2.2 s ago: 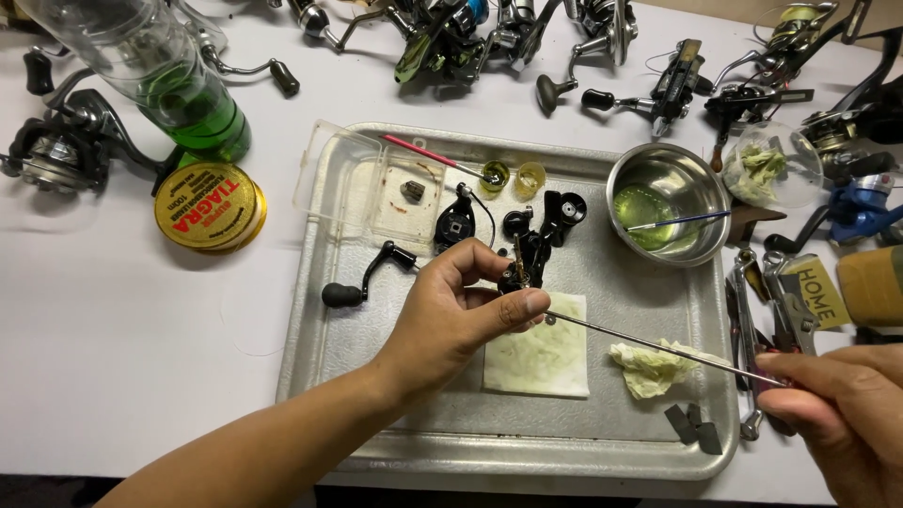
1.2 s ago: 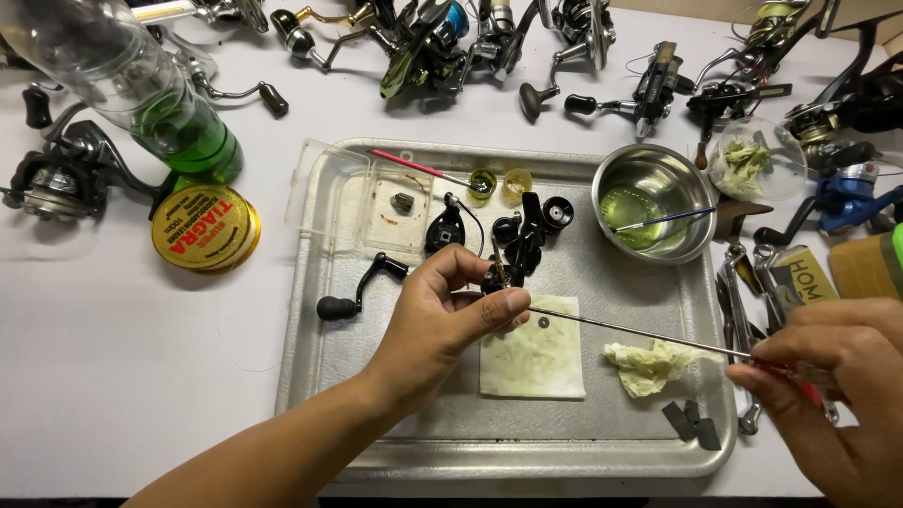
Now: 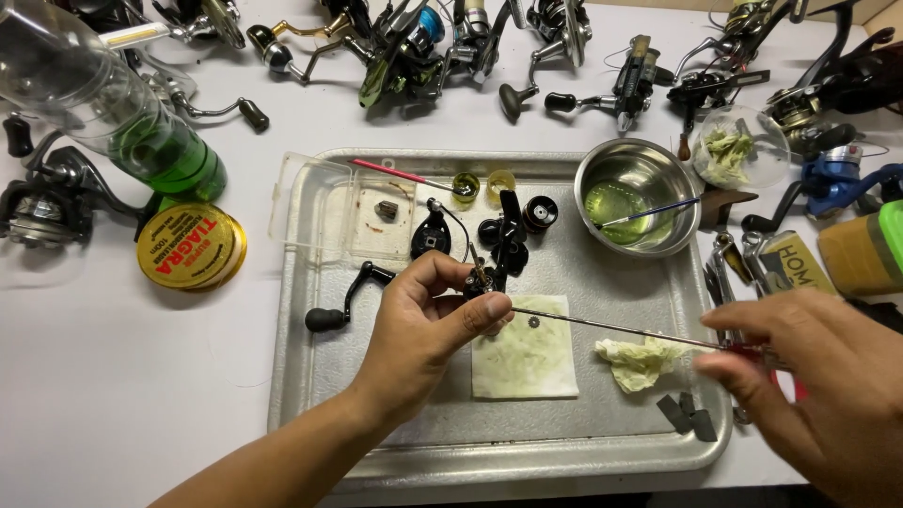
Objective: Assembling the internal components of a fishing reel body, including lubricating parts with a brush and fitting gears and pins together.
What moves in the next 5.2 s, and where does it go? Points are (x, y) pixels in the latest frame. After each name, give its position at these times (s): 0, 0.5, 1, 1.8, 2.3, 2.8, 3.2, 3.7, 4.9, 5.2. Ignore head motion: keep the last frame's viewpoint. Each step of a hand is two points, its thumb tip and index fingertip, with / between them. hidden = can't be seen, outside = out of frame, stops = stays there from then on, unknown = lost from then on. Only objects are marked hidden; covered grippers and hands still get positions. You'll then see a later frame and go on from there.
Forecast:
black fishing reel body: (494, 265) (489, 264) (485, 265) (486, 264) (460, 252) (452, 257) (400, 221) (309, 206) (374, 219) (377, 222)
long screwdriver with red and clear handle: (660, 336) (657, 337) (638, 354) (640, 342) (620, 354) (544, 427) (544, 430) (535, 427) hidden hidden
pink-handled brush: (405, 176) (405, 176) (405, 176) (405, 176) (405, 176) (405, 176) (405, 176) (405, 176) (484, 137) (474, 153)
left hand: (500, 305)/(472, 286) (497, 303)/(472, 282) (491, 299)/(473, 271) (492, 297)/(474, 273) (422, 236)/(445, 252) (421, 229)/(458, 239) (358, 212)/(384, 215) (291, 226)/(286, 210) (350, 226)/(363, 209) (354, 227)/(366, 218)
right hand: (702, 369)/(729, 324) (709, 363)/(709, 331) (687, 381)/(650, 338) (687, 370)/(653, 328) (672, 378)/(647, 348) (577, 427)/(576, 409) (579, 417)/(585, 394) (470, 192)/(472, 189) (471, 154)/(474, 141) (465, 168)/(465, 157)

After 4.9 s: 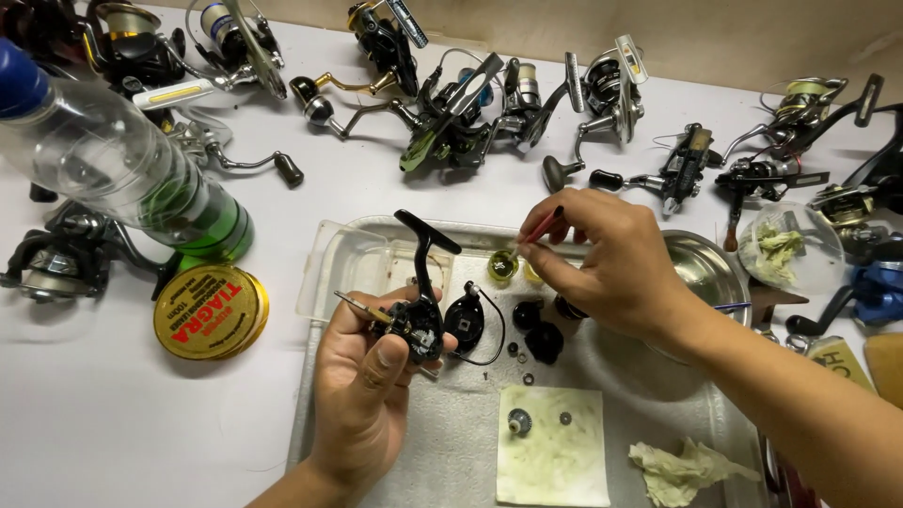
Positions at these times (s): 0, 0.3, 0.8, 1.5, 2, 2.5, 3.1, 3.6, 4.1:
black fishing reel body: (419, 323) (422, 327) (439, 335) (467, 349) (466, 355) (467, 356) stops
pink-handled brush: (538, 231) (523, 242) (579, 250) (551, 393) (568, 414) (568, 419) (560, 415) (554, 434) (573, 414)
left hand: (398, 339)/(405, 303) (402, 340)/(408, 313) (417, 337)/(432, 318) (450, 353)/(444, 351) (451, 357)/(444, 355) (450, 356)/(444, 356) stops
right hand: (522, 248)/(526, 235) (512, 256)/(513, 247) (548, 265)/(557, 253) (507, 397)/(532, 388) (518, 404)/(540, 395) (512, 408)/(532, 400) (507, 405)/(525, 396) (503, 420)/(516, 413) (516, 409)/(535, 401)

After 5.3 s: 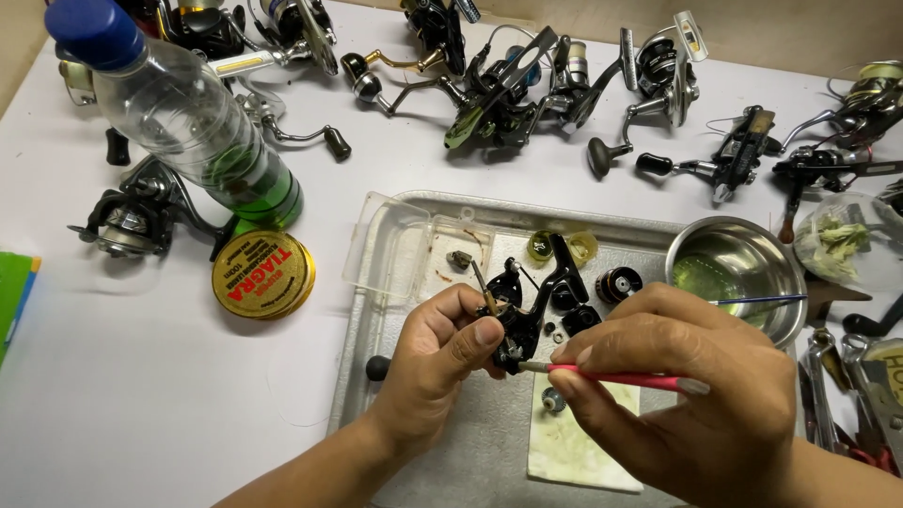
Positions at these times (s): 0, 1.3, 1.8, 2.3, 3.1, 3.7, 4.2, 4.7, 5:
black fishing reel body: (518, 332) (523, 335) (521, 336) (519, 334) (517, 330) (417, 297) (433, 301) (459, 305) (465, 310)
pink-handled brush: (611, 377) (635, 375) (632, 369) (639, 368) (679, 373) (613, 155) (472, 218) (471, 240) (474, 239)
left hand: (501, 326)/(492, 327) (499, 326)/(490, 334) (499, 327)/(498, 335) (498, 327)/(491, 332) (493, 319)/(492, 323) (391, 315)/(398, 281) (403, 310)/(418, 286) (435, 296)/(443, 292) (439, 298)/(451, 299)
right hand: (548, 367)/(581, 360) (572, 368)/(606, 362) (573, 361)/(598, 355) (579, 368)/(601, 360) (612, 379)/(634, 363) (599, 195)/(606, 139) (486, 239)/(506, 229) (498, 244)/(520, 225) (512, 230)/(499, 226)

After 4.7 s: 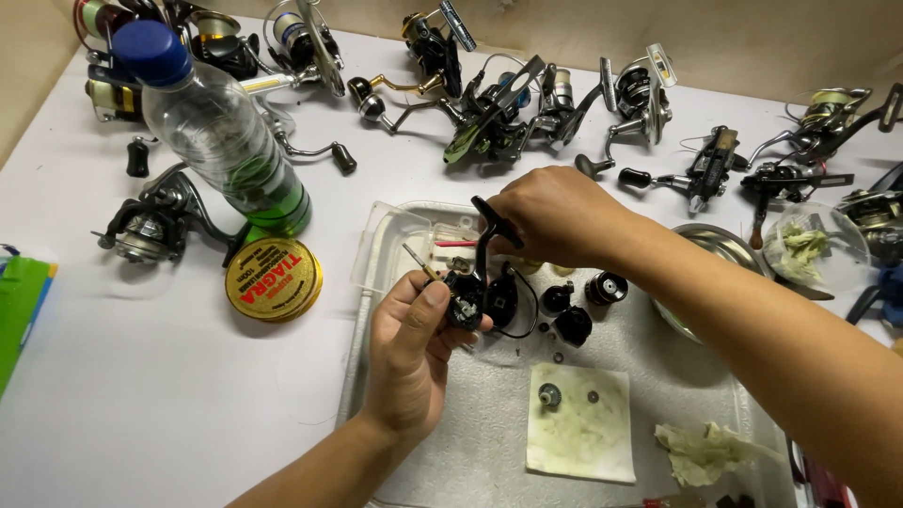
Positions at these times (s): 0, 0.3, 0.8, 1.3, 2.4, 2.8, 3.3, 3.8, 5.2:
black fishing reel body: (466, 298) (473, 301) (480, 299) (487, 304) (510, 322) (438, 401) (482, 409) (515, 429) (517, 417)
round metal drive gear: (549, 395) (549, 395) (549, 395) (549, 395) (549, 395) (549, 395) (589, 423) (637, 456) (574, 496)
left hand: (445, 288)/(451, 287) (449, 290)/(458, 293) (458, 294)/(462, 291) (478, 312)/(478, 291) (494, 329)/(501, 310) (424, 412)/(439, 378) (478, 413)/(486, 385) (520, 427)/(494, 385) outside
right hand: (497, 248)/(517, 231) (511, 234)/(498, 232) (611, 255)/(614, 223) (711, 405)/(718, 383) (657, 478)/(667, 480) (664, 440)/(646, 431) (561, 401)/(563, 410) (653, 474)/(659, 461) outside/(597, 502)

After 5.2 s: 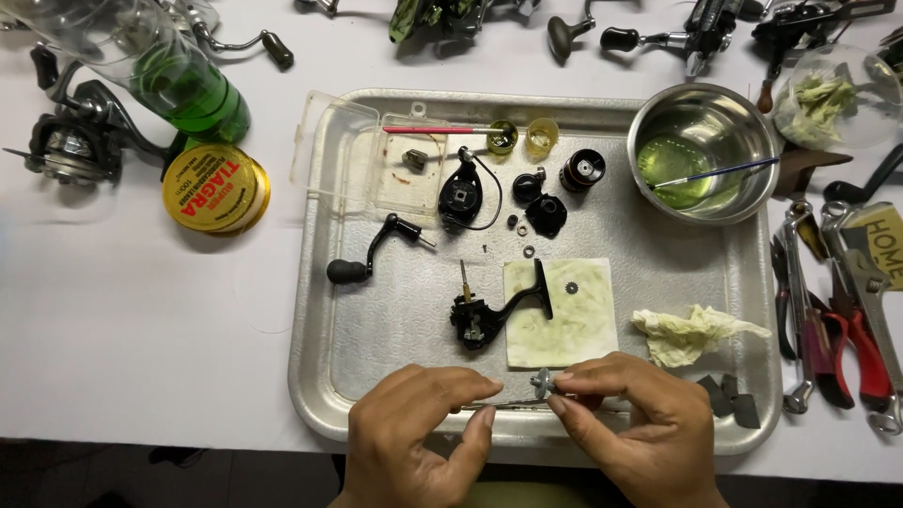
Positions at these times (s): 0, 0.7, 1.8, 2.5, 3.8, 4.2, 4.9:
pink-handled brush: (442, 130) (442, 130) (441, 86) (539, 73) (734, 336) (653, 372) (638, 384)
round metal drive gear: (543, 384) (530, 404) (479, 318) (479, 317) (483, 338) (495, 367) (495, 374)
left hand: (491, 405)/(497, 390) (521, 406)/(522, 397) (474, 325)/(477, 331) (468, 327)/(472, 328) (483, 338)/(494, 337) (494, 356)/(505, 362) (494, 362)/(503, 369)
right hand: (547, 401)/(558, 384) (544, 413)/(547, 404) (474, 115)/(444, 88) (528, 96)/(528, 89) (710, 344)/(740, 323) (629, 374)/(658, 361) (604, 392)/(631, 378)

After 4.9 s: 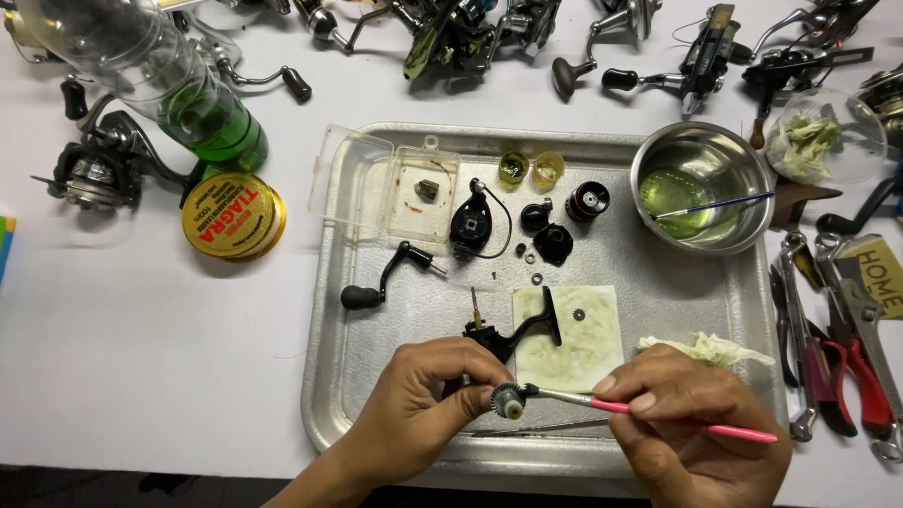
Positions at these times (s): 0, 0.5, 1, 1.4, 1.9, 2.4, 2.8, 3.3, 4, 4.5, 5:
pink-handled brush: (649, 413) (660, 428) (594, 459) (581, 456) (629, 437) (631, 417) (622, 409) (631, 385) (625, 395) (628, 414) (635, 430)
round metal drive gear: (508, 402) (516, 409) (512, 373) (512, 375) (504, 379) (502, 385) stops
left hand: (507, 390)/(514, 396) (511, 398)/(519, 398) (506, 375)/(506, 368) (506, 376)/(506, 370) (501, 377)/(502, 375) (500, 381)/(499, 380) (497, 383)/(498, 381) (492, 385)/(499, 382) (494, 378)/(502, 380) stops
right hand: (615, 421)/(641, 407) (616, 426)/(649, 418) (583, 474)/(615, 460) (567, 467)/(592, 451) (612, 431)/(630, 428) (614, 410)/(636, 411) (609, 402)/(629, 406) (621, 381)/(638, 385) (602, 400)/(627, 396) (599, 420)/(625, 416) (600, 432)/(629, 429)

